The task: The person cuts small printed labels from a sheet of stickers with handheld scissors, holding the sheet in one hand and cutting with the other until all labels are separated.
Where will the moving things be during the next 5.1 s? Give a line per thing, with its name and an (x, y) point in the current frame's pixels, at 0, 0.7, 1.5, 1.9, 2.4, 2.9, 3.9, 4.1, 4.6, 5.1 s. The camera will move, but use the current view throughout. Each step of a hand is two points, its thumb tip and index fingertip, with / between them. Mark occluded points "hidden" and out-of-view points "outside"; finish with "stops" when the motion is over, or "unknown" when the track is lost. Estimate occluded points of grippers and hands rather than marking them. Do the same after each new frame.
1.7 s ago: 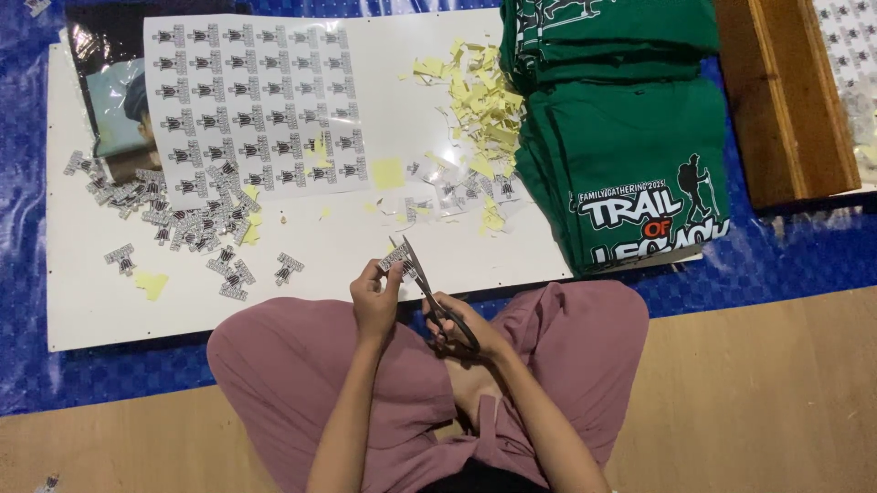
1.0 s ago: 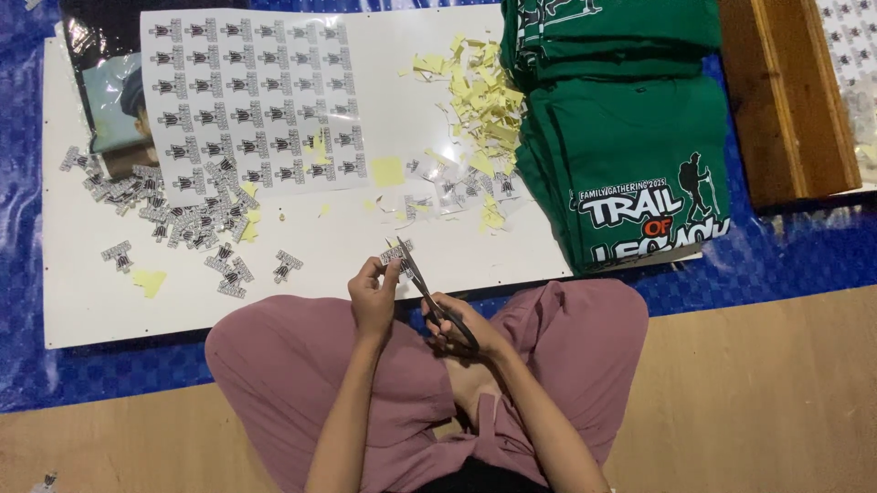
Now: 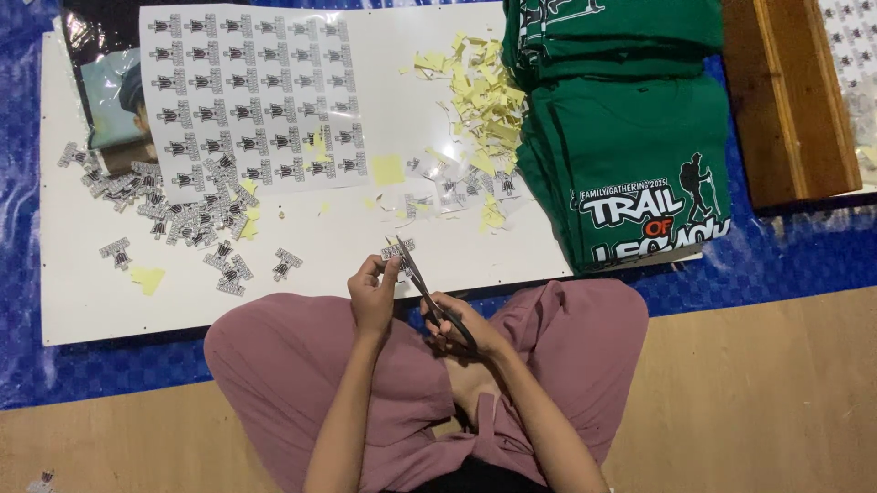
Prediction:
black-handled scissors: (429, 297) (480, 265) (462, 293) (461, 292) (449, 295) stops
small printed label: (399, 256) (448, 294) (421, 257) (409, 244) (437, 257) stops
left hand: (395, 258)/(392, 279) (447, 287)/(443, 299) (412, 262)/(418, 270) (396, 256)/(404, 269) (423, 266)/(425, 281) stops
right hand: (441, 326)/(417, 318) (450, 293)/(464, 274) (459, 319)/(454, 307) (461, 321)/(454, 313) (454, 322)/(441, 317) (458, 317)/(441, 317) stops

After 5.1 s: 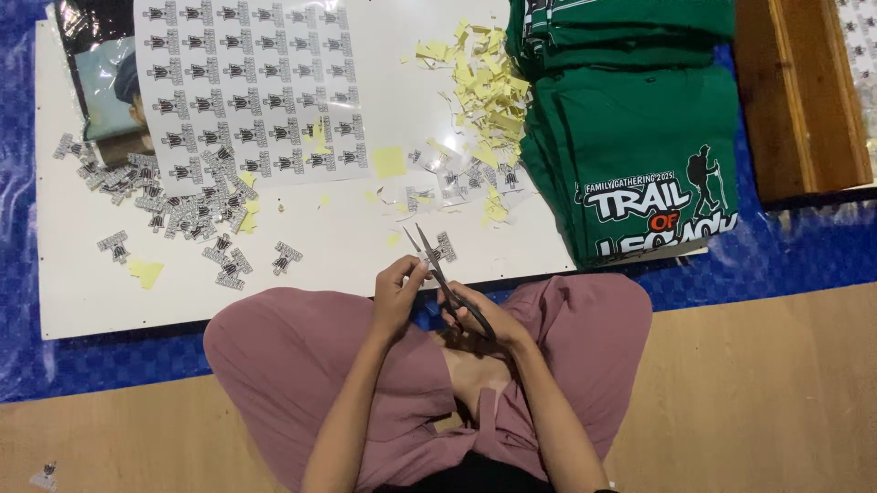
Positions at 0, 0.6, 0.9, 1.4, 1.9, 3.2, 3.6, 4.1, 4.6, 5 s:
black-handled scissors: (447, 286) (457, 269) (487, 254) (471, 264) (463, 263) (472, 258) (479, 253) (479, 252) (445, 273) (470, 255)
small printed label: (437, 253) (418, 241) (462, 262) (449, 268) (439, 264) (444, 266) (433, 264) (429, 269) (404, 258) (434, 277)
left hand: (426, 262)/(431, 277) (409, 257)/(416, 273) (458, 279)/(453, 285) (438, 268)/(442, 273) (443, 270)/(438, 280) (453, 270)/(448, 282) (445, 268)/(439, 269) (433, 262)/(431, 270) (411, 251)/(409, 262) (449, 279)/(442, 282)
right hand: (457, 308)/(438, 309) (438, 303)/(443, 276) (460, 273)/(473, 260) (446, 283)/(459, 264) (444, 282)/(454, 264) (448, 274)/(462, 257) (452, 268)/(469, 251) (453, 271)/(466, 253) (434, 299)/(433, 281) (449, 282)/(460, 263)

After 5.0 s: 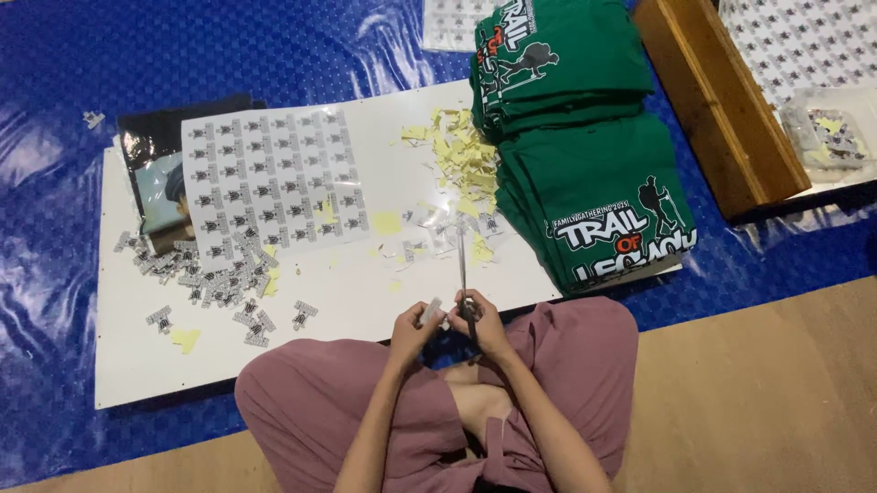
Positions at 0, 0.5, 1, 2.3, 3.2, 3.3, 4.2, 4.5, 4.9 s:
black-handled scissors: (463, 290) (437, 314) stops
small printed label: (433, 314) (407, 301) (412, 307) (416, 315) (428, 321) stops
left hand: (446, 313)/(441, 317) (409, 294)/(411, 302) (421, 300)/(423, 311) (427, 303)/(427, 315) (425, 308)/(419, 325) stops
right hand: (447, 316)/(455, 298) (430, 343)/(426, 333) (441, 342)/(428, 342) (443, 340)/(429, 338) (442, 344)/(424, 336) (438, 345)/(429, 344) stops

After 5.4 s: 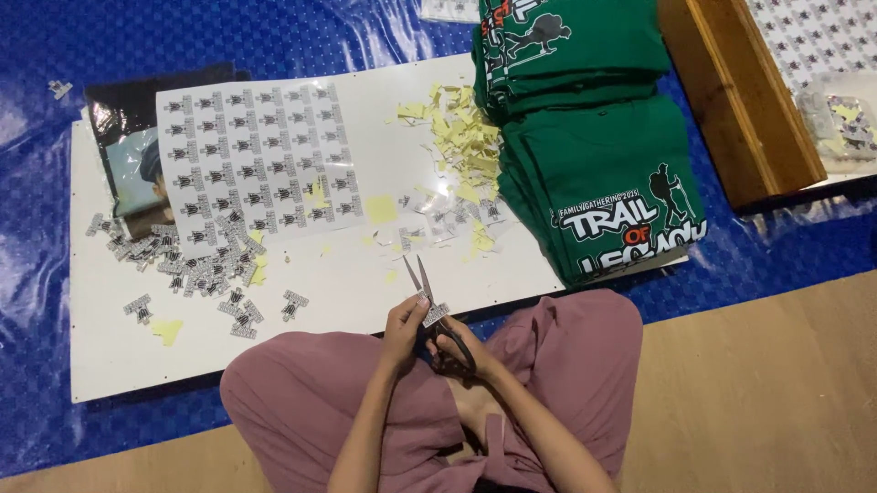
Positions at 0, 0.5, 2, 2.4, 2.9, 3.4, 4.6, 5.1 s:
small printed label: (432, 312) (431, 312) (399, 295) (412, 300) (413, 303) (415, 302) (418, 304) (410, 301)
left hand: (426, 300)/(420, 320) (418, 299)/(416, 314) (405, 291)/(406, 306) (416, 296)/(413, 313) (420, 297)/(417, 313) (423, 296)/(420, 310) (425, 295)/(425, 309) (415, 296)/(413, 313)
right hand: (431, 337)/(422, 340) (430, 337)/(427, 343) (438, 331)/(423, 318) (430, 338)/(417, 324) (431, 341)/(416, 327) (435, 334)/(419, 323) (447, 332)/(417, 317) (442, 338)/(417, 329)

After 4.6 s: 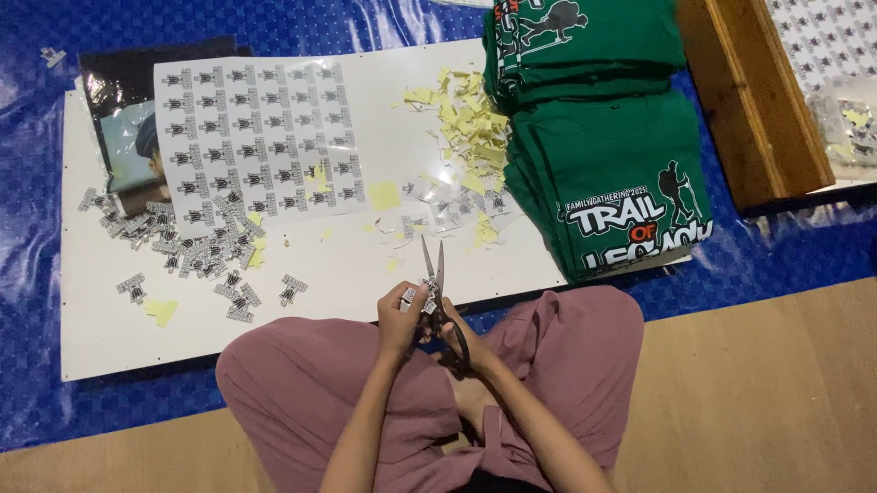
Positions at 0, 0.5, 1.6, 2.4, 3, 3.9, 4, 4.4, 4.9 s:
small printed label: (419, 294) (411, 291) (405, 289) (407, 288) (413, 290) (402, 286) (402, 287) (398, 286) (406, 286)
left hand: (427, 286)/(427, 299) (417, 286)/(414, 303) (409, 281)/(409, 298) (407, 283)/(408, 300) (419, 283)/(416, 299) (402, 281)/(401, 300) (400, 281)/(401, 298) (397, 279)/(399, 296) (409, 281)/(402, 301)
right hand: (450, 324)/(418, 307) (444, 330)/(418, 319) (446, 332)/(418, 322) stops

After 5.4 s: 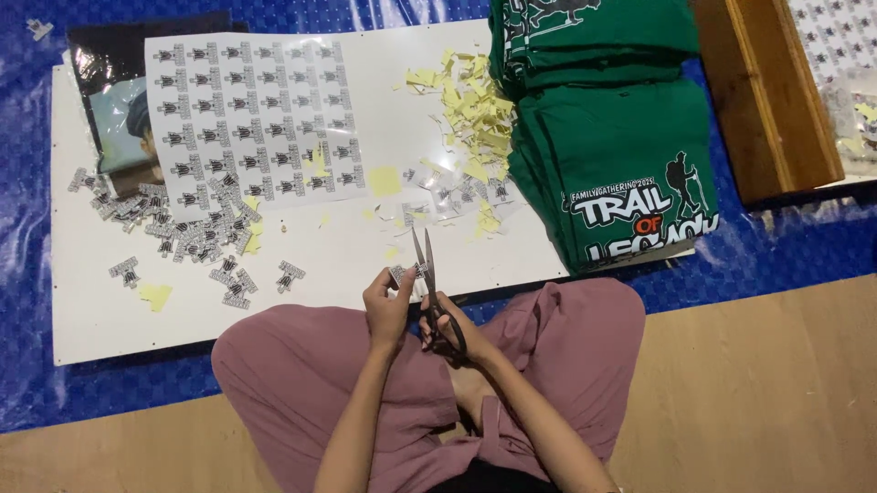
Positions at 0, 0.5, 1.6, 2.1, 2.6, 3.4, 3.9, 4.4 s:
black-handled scissors: (433, 294) (428, 297) (463, 273) (433, 291) stops
small printed label: (408, 275) (401, 276) (428, 278) (406, 273) stops
left hand: (412, 273)/(406, 292) (401, 271)/(398, 287) (427, 282)/(428, 287) (407, 272)/(408, 282) stops
right hand: (438, 325)/(413, 313) (435, 323)/(413, 315) (446, 289)/(450, 276) (427, 318)/(423, 305) (427, 320)/(422, 309) (433, 319)/(419, 298) stops

